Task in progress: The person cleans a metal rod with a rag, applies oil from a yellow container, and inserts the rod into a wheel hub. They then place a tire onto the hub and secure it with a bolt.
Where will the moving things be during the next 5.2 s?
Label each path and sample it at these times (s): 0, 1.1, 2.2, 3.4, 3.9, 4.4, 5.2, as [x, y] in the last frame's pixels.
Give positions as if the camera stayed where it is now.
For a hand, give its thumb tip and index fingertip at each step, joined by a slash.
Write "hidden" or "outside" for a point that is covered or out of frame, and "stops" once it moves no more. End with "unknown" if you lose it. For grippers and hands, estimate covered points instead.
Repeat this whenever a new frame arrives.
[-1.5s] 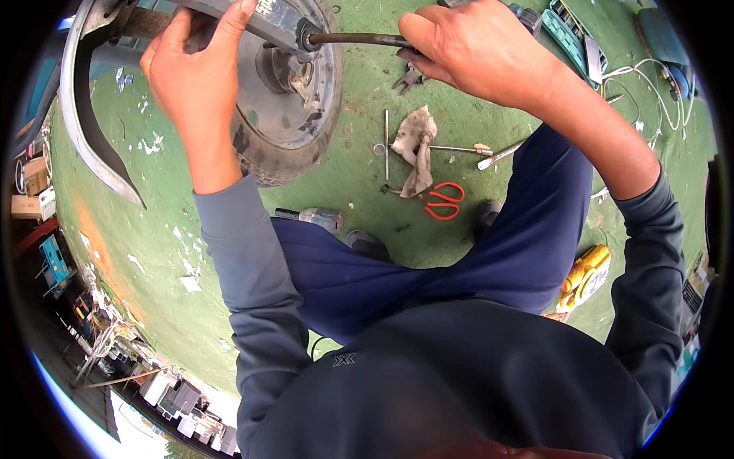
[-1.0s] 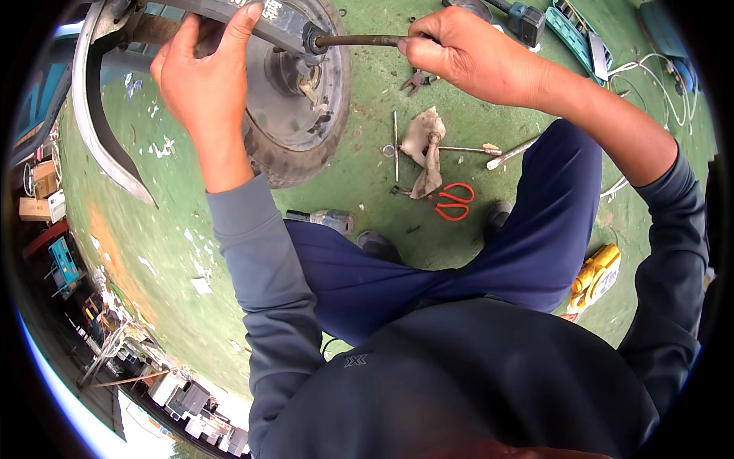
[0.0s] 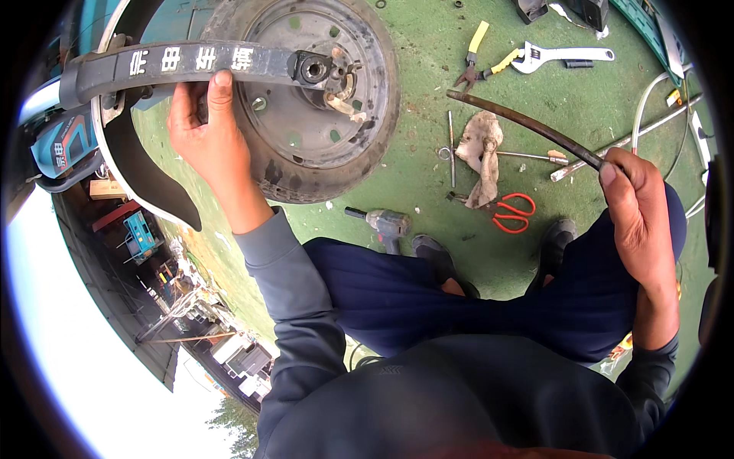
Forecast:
long metal axle bolt: [533, 124] [539, 150] [429, 59] [408, 48] [439, 38] [396, 78] [388, 45]
left hand: [225, 70]/[198, 66] [229, 86]/[199, 79] [249, 67]/[210, 67] [275, 101]/[237, 93] [454, 98]/[445, 84] [457, 13]/[447, 4] [487, 41]/[477, 23]
right hand: [606, 163]/[616, 192] [612, 194]/[624, 214] [543, 68]/[563, 114] [503, 72]/[525, 50] [467, 71]/[479, 35] [467, 129]/[460, 54] [459, 125]/[428, 50]

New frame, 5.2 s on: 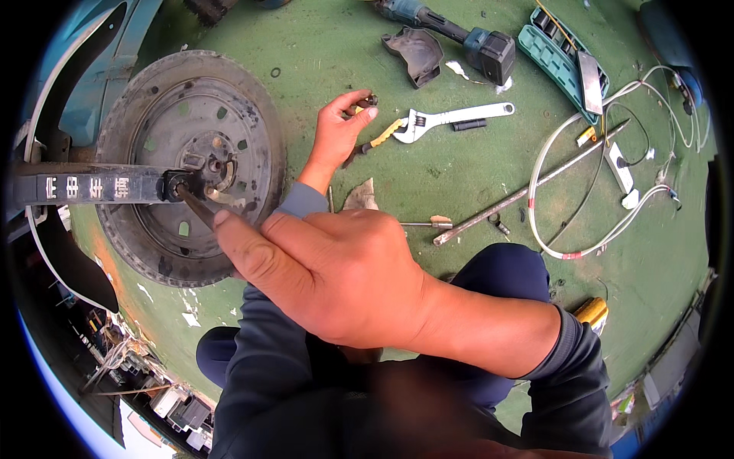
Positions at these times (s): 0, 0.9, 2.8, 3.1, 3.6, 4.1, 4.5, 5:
long metal axle bolt: [202, 209] hidden hidden hidden [211, 219] [423, 103] [438, 158] [438, 158]
grey wheel with tire: [192, 166] [192, 166] [192, 166] [192, 166] [192, 166] [192, 166] [205, 178] [209, 182]
round drum brake plate with lever: [210, 164] [210, 164] [210, 164] [210, 164] [210, 164] [210, 164] [210, 164] [285, 147]
dirty beige rag: [361, 197] [372, 240] [389, 208] [419, 212] [424, 201] [397, 229] stops
left hand: [372, 112]/[365, 92] [343, 213]/[340, 217] [373, 210]/[362, 213] [411, 217]/[401, 212] [435, 261]/[440, 243] [159, 247]/[121, 264] [154, 230]/[122, 233] [153, 230]/[123, 226]
right hand: [271, 266]/[230, 213] [247, 269]/[227, 208] [218, 259]/[219, 246] [216, 261]/[215, 250] [254, 243]/[259, 231] [459, 75]/[458, 79] [288, 150]/[301, 119] [297, 137]/[306, 124]

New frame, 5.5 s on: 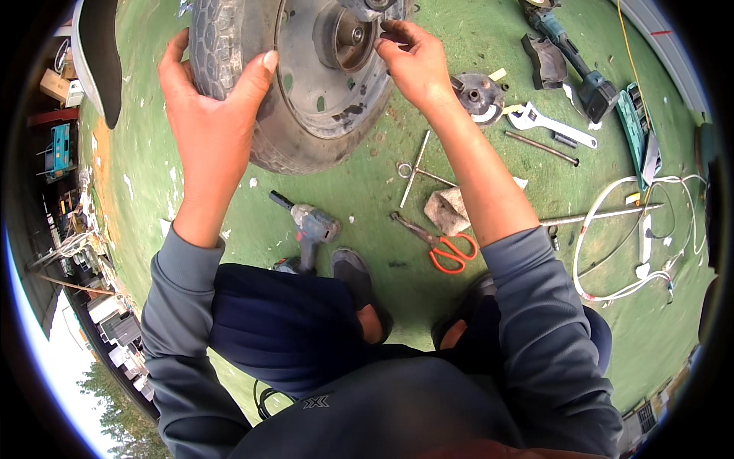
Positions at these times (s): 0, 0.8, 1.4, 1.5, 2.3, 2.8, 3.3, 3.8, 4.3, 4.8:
grey wheel with tire: [307, 57] [265, 107] [306, 59] [284, 70] [295, 96] [292, 108] [294, 95] [316, 94] [362, 151] [430, 191]
left hand: [271, 53]/[203, 34] [171, 125]/[149, 100] [219, 117]/[179, 106] [198, 133]/[156, 121] [248, 191]/[201, 159] [286, 216]/[228, 189] [250, 195]/[207, 155] [259, 233]/[215, 188] [315, 291]/[267, 259] [355, 322]/[343, 291]
right hand: [384, 44]/[391, 30] [281, 209]/[297, 156] [340, 167]/[352, 147] [354, 175]/[363, 164] [358, 124]/[367, 131] [320, 118]/[337, 113] [307, 136]/[329, 107] [413, 8]/[396, 19] [386, 52]/[388, 64] [430, 340]/[473, 248]

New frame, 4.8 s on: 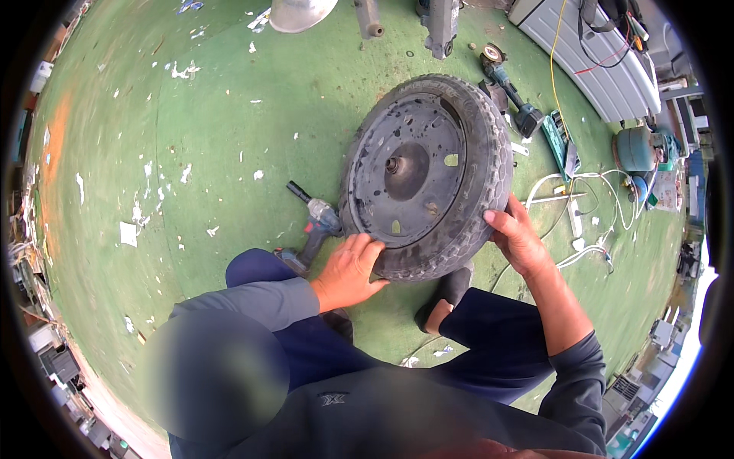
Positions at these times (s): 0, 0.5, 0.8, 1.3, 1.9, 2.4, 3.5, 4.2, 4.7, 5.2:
grey wheel with tire: [424, 178] [436, 188] [435, 196] [432, 195] [471, 192] [396, 137] [356, 175] [319, 171] [302, 173] [308, 176]
metal spacer sleeve: [505, 221] [505, 221] [505, 221] [505, 221] [505, 221] [505, 221] [511, 229] [385, 181] [365, 181] [318, 180]
left hand: [382, 282]/[379, 246] [412, 278]/[416, 247] [406, 282]/[410, 256] [398, 269]/[402, 244] [435, 282]/[395, 201] [376, 218]/[316, 152] [294, 152]/[286, 135] [230, 171]/[229, 160] [205, 176]/[207, 164] [216, 173]/[211, 164]
right hand: [491, 209]/[482, 183] [510, 210]/[494, 204] [496, 220]/[500, 220] [486, 225]/[478, 233] [468, 283]/[494, 222] [473, 216]/[479, 209] [503, 226]/[506, 225] [389, 193]/[392, 183] [370, 190]/[374, 180] [417, 219]/[417, 214]

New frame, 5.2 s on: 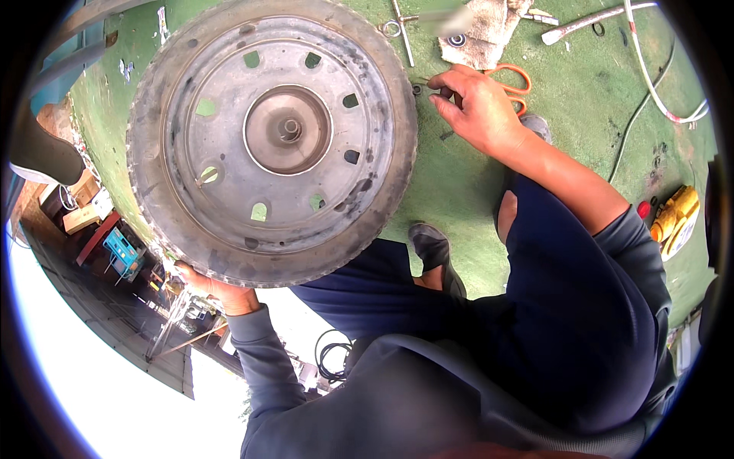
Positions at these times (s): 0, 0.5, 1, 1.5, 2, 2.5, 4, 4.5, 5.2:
grey wheel with tire: [272, 140] [272, 139] [270, 139] [267, 143] [268, 143] [269, 146] [265, 149] [257, 152] [252, 157]
small round bearing: [456, 39] [456, 39] [449, 36] [367, 77] [432, 58] [475, 49] [471, 26] [374, 68] [283, 126]
left hand: [174, 266]/[186, 227] [172, 264]/[187, 226] [177, 271]/[191, 224] [178, 271]/[192, 223] [172, 272]/[186, 229] [171, 276]/[183, 234] [171, 274]/[186, 230] [172, 277]/[186, 227] [181, 280]/[196, 232]
right hand: [438, 101]/[437, 90] [494, 87]/[496, 78] [453, 50]/[457, 32] [382, 93]/[377, 64] [473, 65]/[470, 42] [483, 64]/[482, 42] [475, 38]/[479, 20] [378, 81]/[386, 62] [305, 138]/[300, 111]

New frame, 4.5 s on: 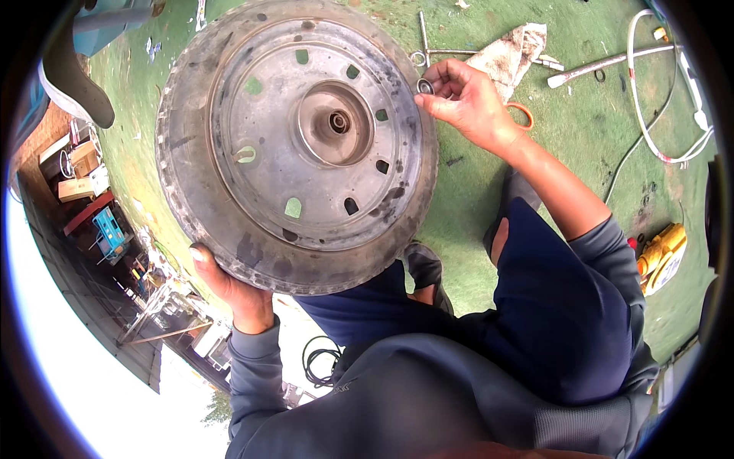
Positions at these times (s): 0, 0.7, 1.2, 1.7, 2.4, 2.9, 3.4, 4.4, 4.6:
grey wheel with tire: [297, 143] [291, 146] [290, 147] [283, 149] [281, 152] [281, 153] [273, 160] [303, 148] [327, 133]
small round bearing: [425, 87] [343, 121] [342, 122] [346, 119] [345, 119] [345, 116] [350, 114] hidden hidden
left hand: [186, 251]/[206, 205] [195, 256]/[216, 212] [193, 260]/[218, 214] [191, 265]/[214, 219] [190, 265]/[206, 217] [185, 268]/[213, 217] [193, 260]/[204, 207] [344, 313]/[231, 190] [342, 233]/[300, 158]
right hand: [420, 100]/[428, 85] [349, 138]/[347, 113] [352, 132]/[349, 118] [352, 121]/[351, 111] [358, 125]/[359, 117] [355, 124]/[354, 119] [362, 120]/[360, 117] [267, 183]/[346, 25] [290, 95]/outside

